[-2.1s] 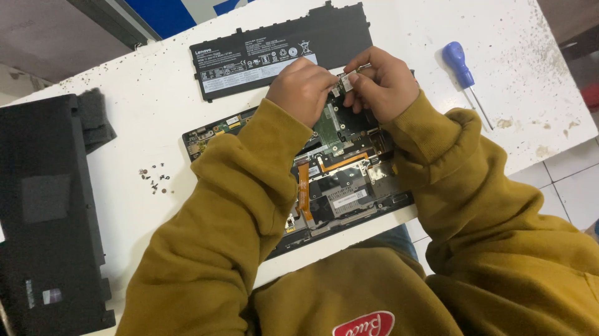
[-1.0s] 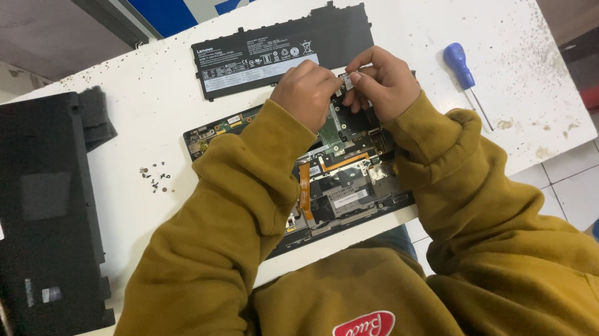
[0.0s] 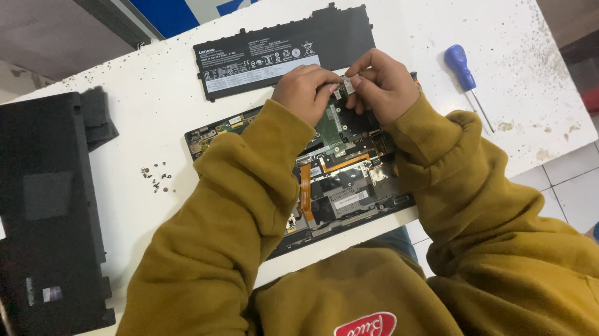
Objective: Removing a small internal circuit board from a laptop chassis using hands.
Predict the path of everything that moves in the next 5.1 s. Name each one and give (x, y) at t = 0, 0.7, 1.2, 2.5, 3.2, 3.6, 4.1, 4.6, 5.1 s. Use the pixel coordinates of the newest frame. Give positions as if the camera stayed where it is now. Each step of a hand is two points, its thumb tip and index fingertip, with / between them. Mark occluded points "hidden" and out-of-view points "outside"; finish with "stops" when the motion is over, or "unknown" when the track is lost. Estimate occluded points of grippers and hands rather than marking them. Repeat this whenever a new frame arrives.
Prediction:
small wireless card with white label: (349, 85) (348, 89) (347, 90) (346, 94) (350, 86) (349, 89) (344, 89) (347, 96) (349, 105)
left hand: (332, 85)/(340, 83) (334, 85)/(340, 85) (335, 86)/(340, 84) (333, 89)/(340, 89) (337, 89)/(341, 79) (343, 103)/(341, 84) (342, 99)/(327, 87) (344, 108)/(337, 92) (347, 114)/(342, 96)
right hand: (354, 79)/(351, 77) (351, 82)/(349, 81) (352, 84)/(349, 81) (350, 87)/(346, 84) (353, 81)/(351, 77) (349, 80)/(342, 69) (381, 54)/(373, 49) (360, 78)/(358, 76) (357, 81)/(356, 78)

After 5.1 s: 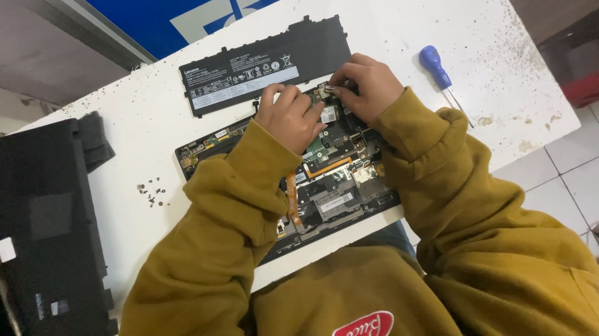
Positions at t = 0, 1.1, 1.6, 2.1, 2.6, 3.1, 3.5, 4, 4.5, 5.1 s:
left hand: (325, 121)/(319, 105) (323, 120)/(310, 111) (323, 119)/(310, 111) (322, 117)/(311, 116) (325, 121)/(314, 112) (324, 117)/(317, 112) (322, 116)/(318, 113) (322, 120)/(311, 116) (323, 119)/(312, 116) (326, 120)/(315, 112)
right hand: (334, 88)/(333, 86) (334, 89)/(332, 85) (333, 91)/(331, 87) (334, 92)/(331, 89) (334, 91)/(331, 90) (333, 93)/(329, 91) (334, 93)/(329, 92) (334, 95)/(334, 91) (338, 111)/(337, 103) (338, 110)/(336, 103)

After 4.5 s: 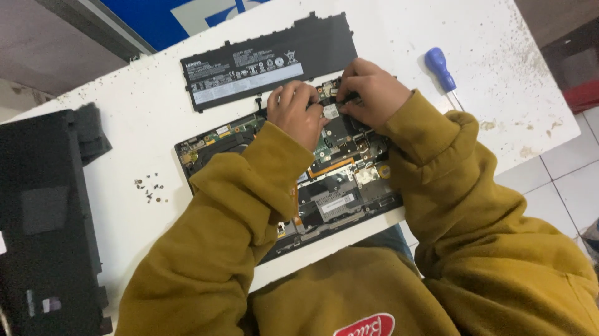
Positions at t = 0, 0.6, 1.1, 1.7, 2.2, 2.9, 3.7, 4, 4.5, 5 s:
left hand: (327, 117)/(316, 114) (329, 119)/(319, 110) (309, 102)/(313, 103) (319, 104)/(319, 100) (316, 100)/(317, 100) (315, 99)/(318, 98) (316, 102)/(315, 104) (316, 103)/(319, 101) stops
right hand: (342, 110)/(341, 102) (342, 109)/(340, 102) (336, 95)/(333, 89) (326, 99)/(322, 99) (330, 96)/(327, 96) (331, 95)/(329, 92) (329, 103)/(330, 99) (326, 105)/(326, 103) (329, 100)/(325, 97) (323, 102)/(325, 101)

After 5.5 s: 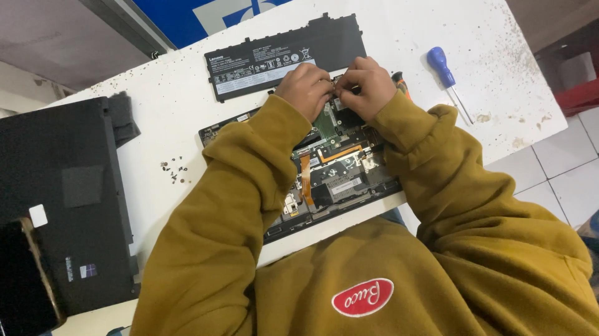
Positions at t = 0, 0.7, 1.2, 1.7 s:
left hand: (330, 93)/(331, 89) (322, 91)/(330, 92) (320, 93)/(324, 96) (318, 94)/(321, 99)
right hand: (339, 90)/(337, 91) (340, 93)/(337, 92) (346, 95)/(333, 99) (349, 96)/(334, 103)

